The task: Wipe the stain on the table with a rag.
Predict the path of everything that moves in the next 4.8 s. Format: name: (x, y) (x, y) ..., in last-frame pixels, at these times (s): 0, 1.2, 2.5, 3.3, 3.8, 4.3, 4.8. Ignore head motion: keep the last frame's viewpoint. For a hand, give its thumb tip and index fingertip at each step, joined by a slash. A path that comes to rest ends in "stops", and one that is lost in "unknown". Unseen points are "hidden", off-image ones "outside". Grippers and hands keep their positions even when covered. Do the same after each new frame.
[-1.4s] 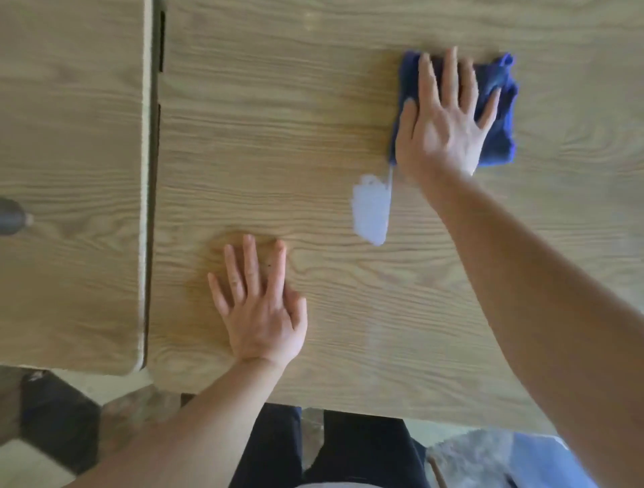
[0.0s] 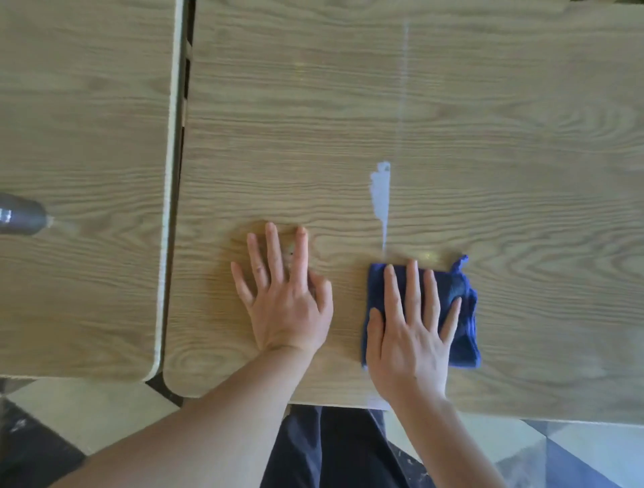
blue cleaning rag: (421, 314) (402, 156) (320, 99) (471, 254) (349, 368) (478, 410) outside
left hand: (314, 276)/(297, 231) (310, 280)/(293, 236) (311, 282)/(292, 239) (310, 274)/(292, 231) (265, 322)/(271, 283) (306, 373)/(278, 328) (503, 383)/(502, 329)
right hand: (379, 312)/(395, 272) (370, 186)/(366, 148) (296, 148)/(275, 114) (425, 249)/(456, 215) (299, 383)/(304, 334) (423, 414)/(435, 368) (636, 398)/(643, 359)

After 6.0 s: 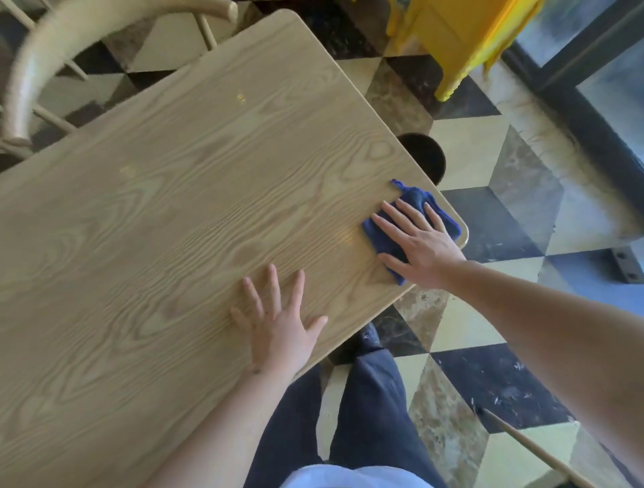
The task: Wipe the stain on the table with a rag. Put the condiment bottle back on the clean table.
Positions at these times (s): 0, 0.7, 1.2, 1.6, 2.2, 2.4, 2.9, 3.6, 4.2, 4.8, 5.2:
blue cleaning rag: (410, 229) (433, 218) (417, 232) stops
left hand: (327, 315)/(297, 270) (335, 354)/(309, 329) outside outside outside outside outside outside outside outside outside
right hand: (381, 253)/(377, 214) (389, 253)/(385, 218) (376, 411)/(387, 413) (363, 465)/(377, 461) outside outside outside outside outside outside outside

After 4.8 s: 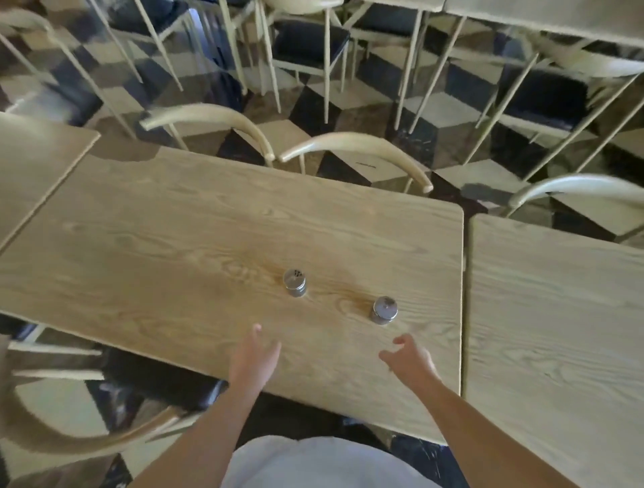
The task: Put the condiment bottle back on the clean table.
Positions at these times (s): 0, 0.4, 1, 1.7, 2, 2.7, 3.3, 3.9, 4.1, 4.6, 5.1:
metal-lidded condiment shaker: (383, 310) (384, 311) (415, 385) outside outside outside outside outside outside outside outside
metal-lidded condiment shaker: (295, 283) (294, 283) (302, 283) outside outside outside outside outside outside outside outside
left hand: (277, 343)/(261, 329) (307, 294)/(285, 273) (315, 285)/(296, 282) outside outside outside outside outside outside outside outside
right hand: (380, 354)/(391, 345) (368, 308)/(400, 304) (400, 378)/(414, 386) outside outside outside outside outside outside outside outside

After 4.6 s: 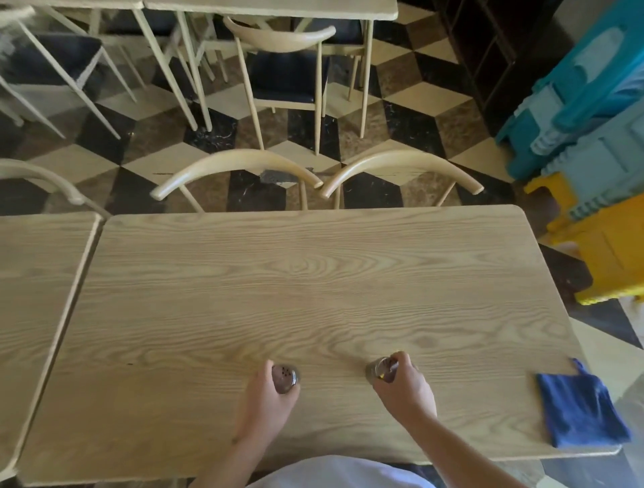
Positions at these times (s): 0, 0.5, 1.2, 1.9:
metal-lidded condiment shaker: (382, 370) (375, 313) (351, 307) (351, 307)
metal-lidded condiment shaker: (285, 378) (285, 323) (292, 308) (290, 309)
left hand: (300, 384)/(281, 381) (296, 325)/(280, 325) (306, 308)/(285, 309) (303, 310)/(274, 307)
right hand: (373, 373)/(387, 364) (371, 315)/(382, 309) (344, 313)/(359, 303) (343, 314)/(360, 303)

